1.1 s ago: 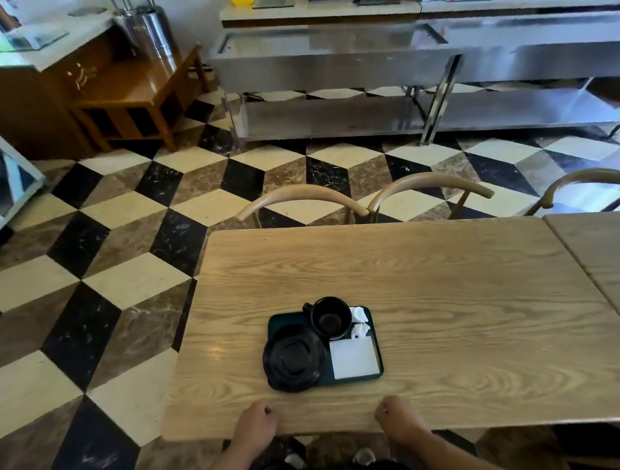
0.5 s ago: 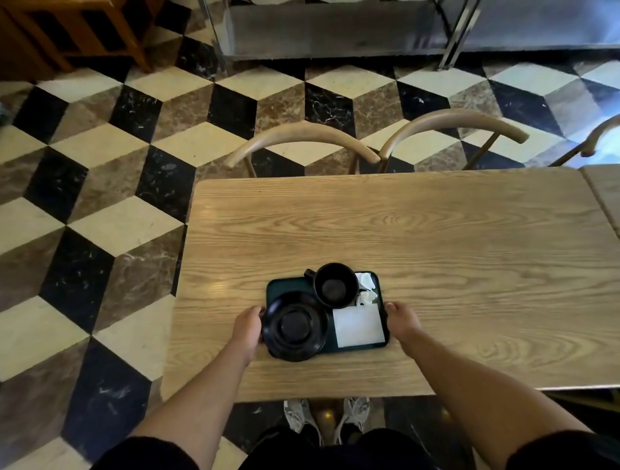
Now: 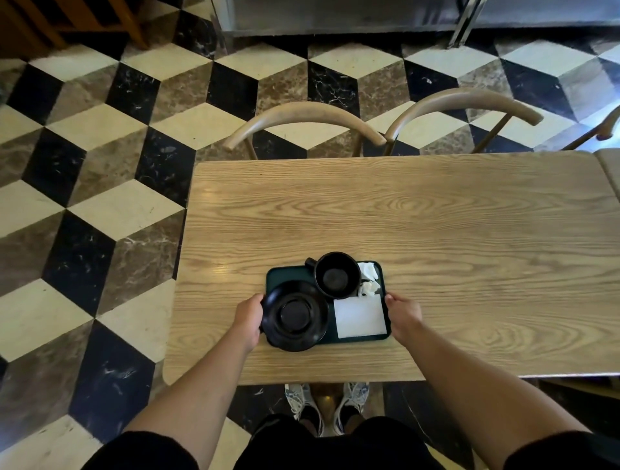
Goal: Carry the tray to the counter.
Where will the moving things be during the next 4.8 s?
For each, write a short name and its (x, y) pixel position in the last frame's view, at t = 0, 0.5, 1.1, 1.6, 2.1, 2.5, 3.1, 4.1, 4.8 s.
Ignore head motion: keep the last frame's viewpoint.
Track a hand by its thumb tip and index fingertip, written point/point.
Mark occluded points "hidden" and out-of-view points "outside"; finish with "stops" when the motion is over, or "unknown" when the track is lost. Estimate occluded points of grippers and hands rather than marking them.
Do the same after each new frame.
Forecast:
dark green tray with dishes and napkins: (327, 303) (308, 337) (207, 435) outside (9, 455) outside outside (65, 57) outside
left hand: (263, 298)/(273, 301) (237, 334)/(247, 337) (126, 448)/(157, 445) outside outside outside outside (36, 57)/(53, 72) outside
right hand: (388, 302)/(380, 298) (370, 315)/(363, 311) (280, 362)/(274, 357) (177, 411)/(174, 406) (108, 375)/(95, 378) (75, 313)/(67, 315) (72, 220)/(80, 219) (135, 80)/(133, 82) outside/(174, 0)

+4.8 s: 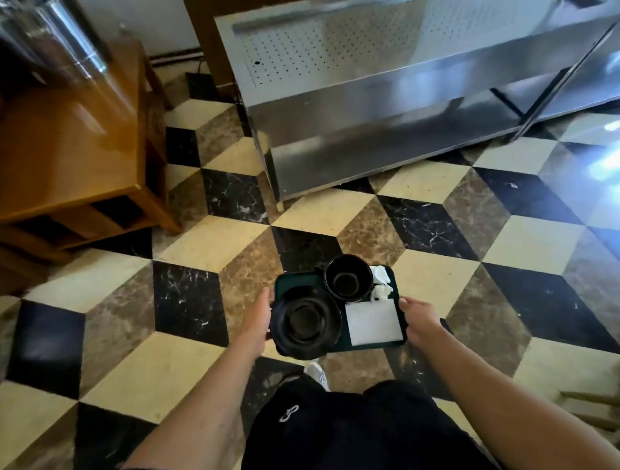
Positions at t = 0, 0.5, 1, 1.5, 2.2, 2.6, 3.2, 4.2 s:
dark green tray with dishes and napkins: (338, 310) (324, 194) (319, 111) (295, 60) (291, 54) (293, 60) (294, 63) (293, 56)
left hand: (266, 284)/(280, 296) (264, 177)/(274, 193) (265, 90)/(274, 111) (248, 45)/(257, 63) (250, 43)/(258, 62) (252, 54)/(259, 70) (255, 58)/(259, 77) (262, 62)/(261, 71)
right hand: (398, 299)/(390, 297) (375, 187)/(368, 189) (360, 102)/(355, 103) (333, 54)/(330, 58) (326, 53)/(320, 51) (326, 54)/(322, 55) (329, 53)/(325, 58) (327, 55)/(329, 58)

